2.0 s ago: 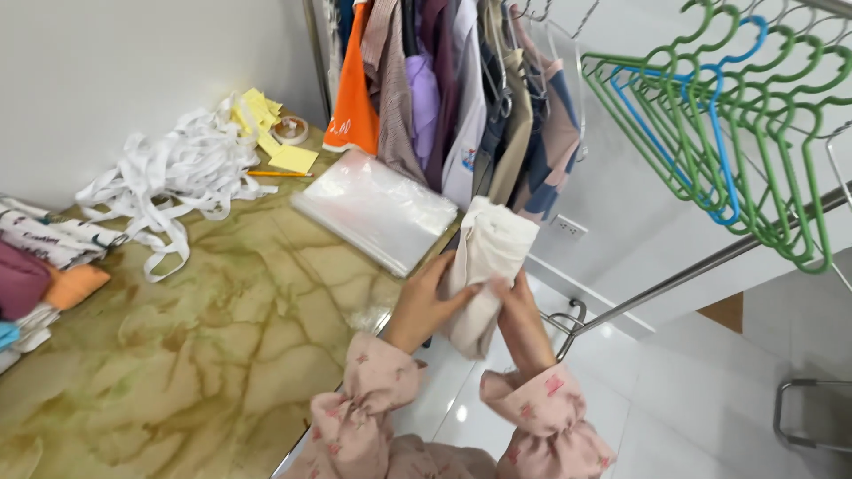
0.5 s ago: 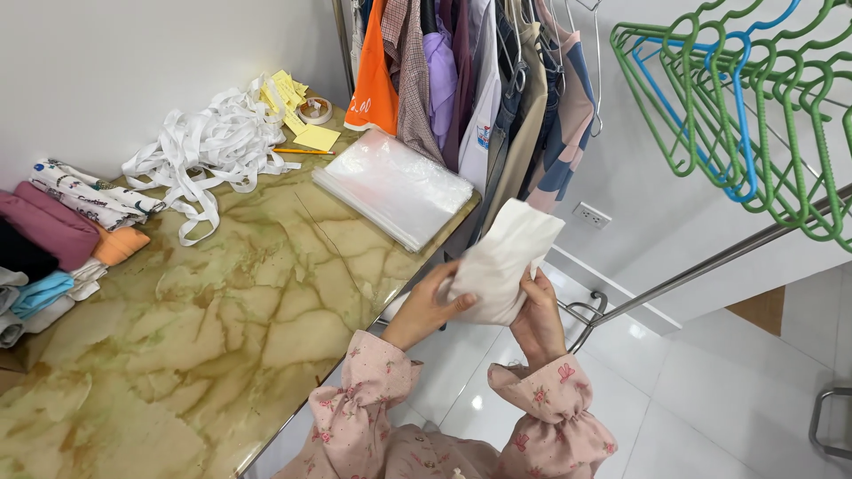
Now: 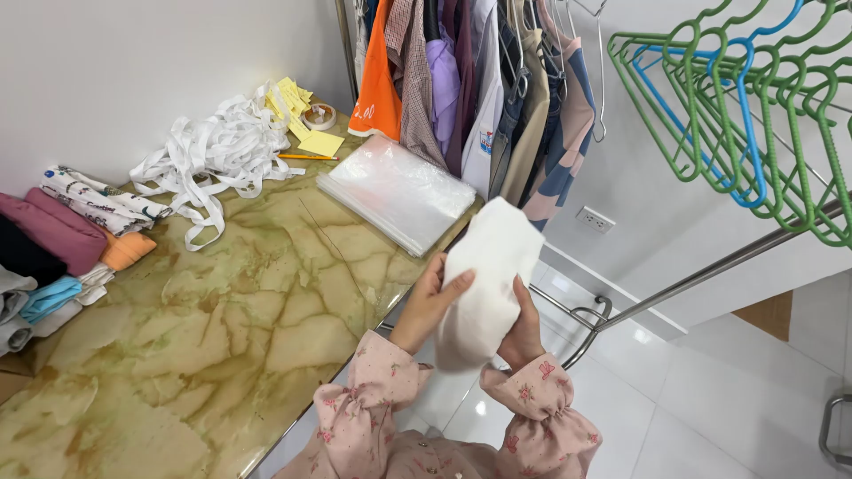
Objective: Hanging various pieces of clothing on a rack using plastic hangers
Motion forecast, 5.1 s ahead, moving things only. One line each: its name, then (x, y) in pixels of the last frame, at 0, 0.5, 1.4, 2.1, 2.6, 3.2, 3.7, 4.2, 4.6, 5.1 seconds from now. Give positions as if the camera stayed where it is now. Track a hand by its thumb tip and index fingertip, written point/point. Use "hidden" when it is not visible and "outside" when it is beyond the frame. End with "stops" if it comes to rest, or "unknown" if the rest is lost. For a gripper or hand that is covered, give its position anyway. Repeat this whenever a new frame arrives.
white printed T-shirt: (487, 279) (526, 239) (477, 299) (526, 287) (499, 297) (468, 277) (481, 311) (503, 260) (450, 329) (457, 307)
left hand: (473, 270)/(461, 266) (499, 297)/(489, 295) (437, 237)/(432, 249) (486, 270)/(483, 258) (417, 246)/(426, 252) (453, 255)/(457, 233) (493, 291)/(478, 250) (468, 258)/(475, 246) (469, 245)/(478, 254) (469, 241)/(477, 247)
right hand: (518, 272)/(479, 268) (496, 262)/(509, 244) (508, 281)/(505, 270) (511, 268)/(527, 248) (545, 281)/(560, 263) (518, 266)/(524, 272) (502, 261)/(501, 277) (502, 264)/(506, 251) (481, 283)/(478, 236) (491, 264)/(488, 241)

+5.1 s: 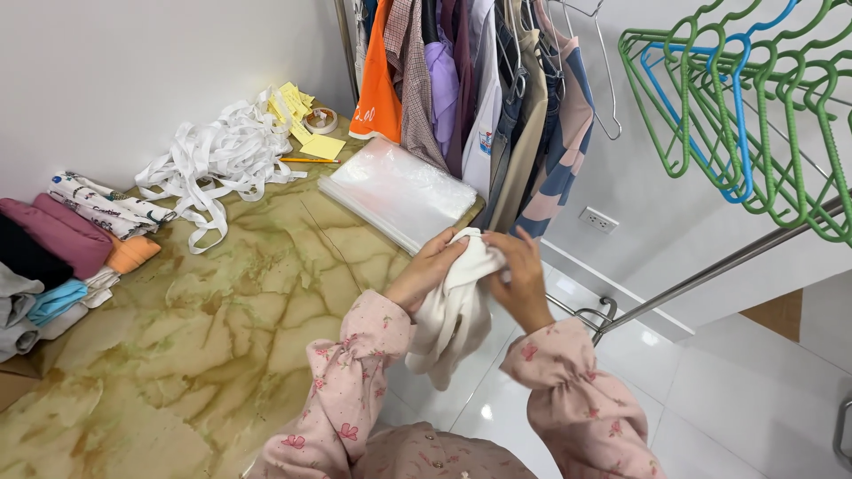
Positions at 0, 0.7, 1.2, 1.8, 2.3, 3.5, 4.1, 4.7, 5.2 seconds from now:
white printed T-shirt: (455, 303) (551, 312) (540, 318) (485, 316) (500, 292) (527, 270) (455, 209) (464, 185) (448, 284)
silver wire hanger: (598, 73) (598, 73) (598, 73) (598, 73) (598, 73) (598, 73) (598, 61) (618, 67) (597, 215)
left hand: (467, 238)/(474, 244) (469, 247)/(478, 251) (492, 272)/(497, 256) (458, 277)/(468, 249) (475, 249)/(476, 244) (467, 206)/(464, 216) (489, 141)/(485, 148) (491, 123)/(484, 138) (476, 227)/(471, 238)
right hand: (489, 261)/(485, 238) (542, 258)/(522, 259) (532, 249)/(512, 260) (528, 316)/(532, 266) (531, 297)/(518, 286) (607, 227)/(594, 226) (596, 114)/(621, 89) (625, 138)/(628, 136) (607, 225)/(592, 240)

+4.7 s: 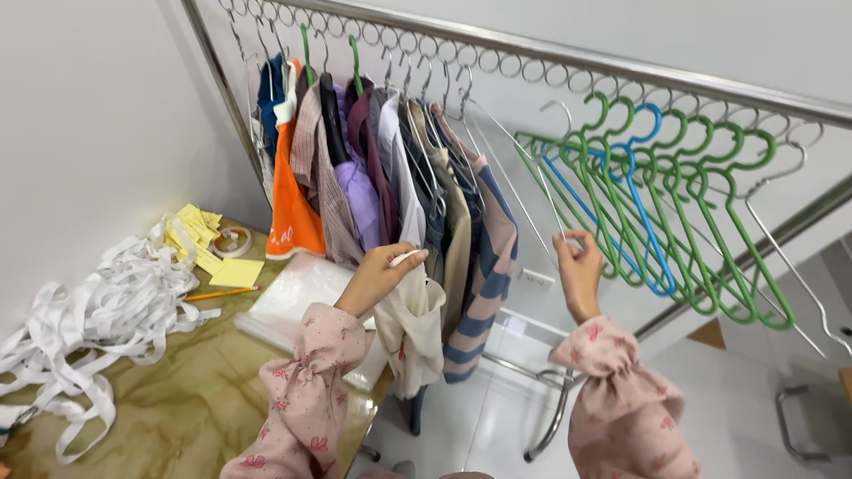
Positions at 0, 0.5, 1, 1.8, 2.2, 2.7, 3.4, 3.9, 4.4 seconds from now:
white printed T-shirt: (410, 326) (414, 444) outside (474, 448) outside (481, 471) outside (559, 342) (508, 245)
silver wire hanger: (535, 186) (557, 350) (486, 448) (540, 409) (548, 440) (519, 399) (598, 402) (568, 246) (500, 139)
left hand: (425, 255)/(421, 269) (432, 368)/(429, 378) (438, 429)/(433, 440) (414, 398)/(406, 380) (477, 434)/(468, 423) (423, 380)/(414, 376) (506, 349)/(505, 335) (524, 258)/(526, 247) (476, 244)/(486, 246)
right hand: (555, 239)/(557, 236) (563, 335)/(552, 353) (481, 403)/(491, 431) (537, 354)/(549, 380) (531, 375)/(548, 397) (639, 454)/(632, 444) (668, 437)/(650, 438) (617, 316)/(605, 311) (541, 202)/(528, 204)

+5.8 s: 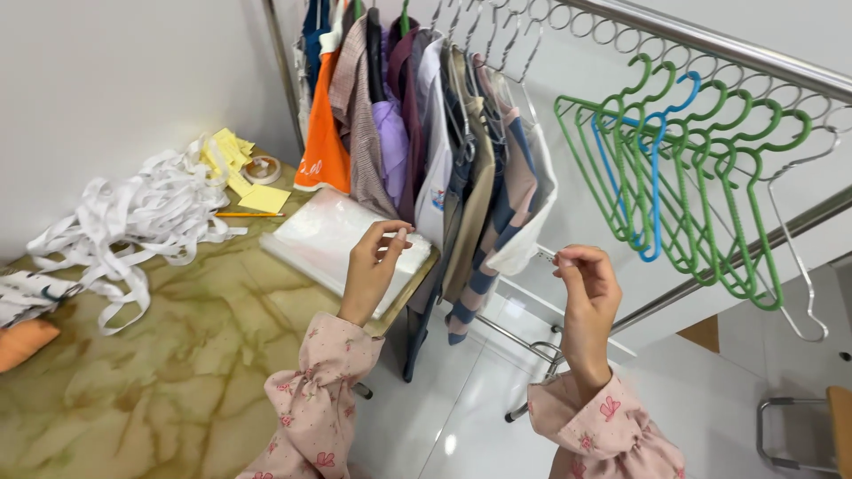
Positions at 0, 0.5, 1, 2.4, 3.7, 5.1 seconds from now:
grey garment: hidden outside outside (69, 344) (504, 333) (482, 354)
left hand: (403, 232)/(411, 226) (186, 270)/(198, 265) (32, 326)/(44, 322) (141, 354)/(106, 342) (490, 373)/(475, 326) (441, 309)/(456, 306)
right hand: (566, 258)/(563, 253) (336, 264)/(333, 259) (171, 296)/(166, 291) (187, 287)/(168, 309) (531, 316)/(495, 294) (531, 313)/(504, 314)

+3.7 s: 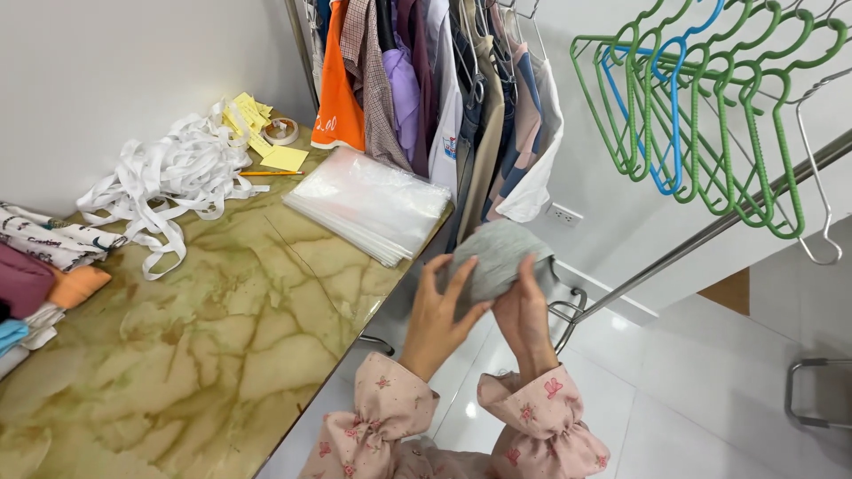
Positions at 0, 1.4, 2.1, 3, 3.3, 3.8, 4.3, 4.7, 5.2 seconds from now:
grey garment: (499, 258) (482, 287) (465, 273) (467, 295) (462, 301) (469, 301) (455, 298) (473, 289) (440, 300)
left hand: (489, 304)/(474, 258) (443, 246)/(458, 245) (444, 243)/(457, 233) (383, 236)/(393, 231) (397, 231)/(394, 226) (488, 286)/(461, 246) (485, 289)/(481, 255) (446, 275)/(446, 238) (455, 279)/(449, 254)
right hand: (530, 249)/(497, 234) (534, 254)/(510, 259) (482, 287)/(507, 265) (535, 291)/(528, 279) (529, 275)/(507, 273) (512, 251)/(501, 247) (479, 256)/(477, 240) (534, 251)/(508, 255) (463, 285)/(479, 289)

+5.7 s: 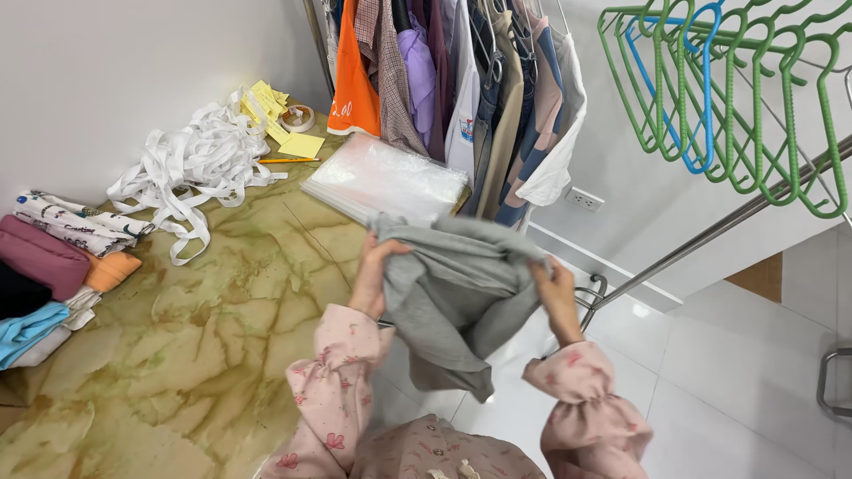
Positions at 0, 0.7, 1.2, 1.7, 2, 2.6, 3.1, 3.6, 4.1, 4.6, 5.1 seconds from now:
grey garment: (455, 293) (509, 283) (483, 304) (469, 311) (504, 285) (494, 287) (484, 323) (459, 288) (523, 311) (521, 337) (483, 312)
left hand: (413, 245)/(398, 215) (499, 277)/(484, 249) (498, 278)/(504, 289) (489, 302)/(472, 295) (472, 290)/(447, 284) (507, 295)/(469, 233) (474, 260)/(491, 243) (454, 229)/(464, 232) (485, 265)/(481, 237) (505, 241)/(510, 263) (503, 245)/(512, 260)
right hand: (532, 260)/(528, 256) (536, 238)/(519, 242) (490, 255)/(514, 244) (515, 253)/(498, 259) (563, 252)/(532, 251) (513, 248)/(494, 261) (503, 245)/(497, 252) (500, 301)/(496, 275) (557, 270)/(538, 262) (557, 288)/(535, 259) (536, 290)/(548, 265)

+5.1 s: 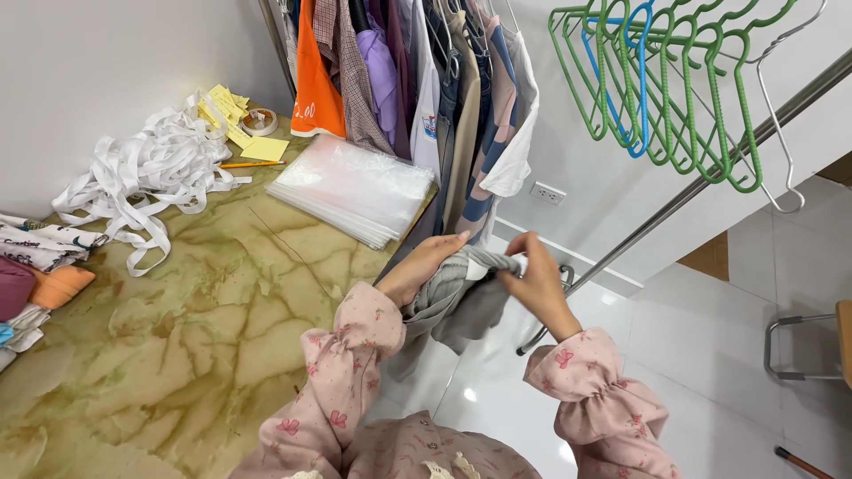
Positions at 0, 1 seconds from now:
grey garment: (453, 299) (451, 321)
left hand: (468, 233)/(478, 247) (487, 242)/(452, 272)
right hand: (502, 275)/(511, 250) (504, 282)/(491, 273)

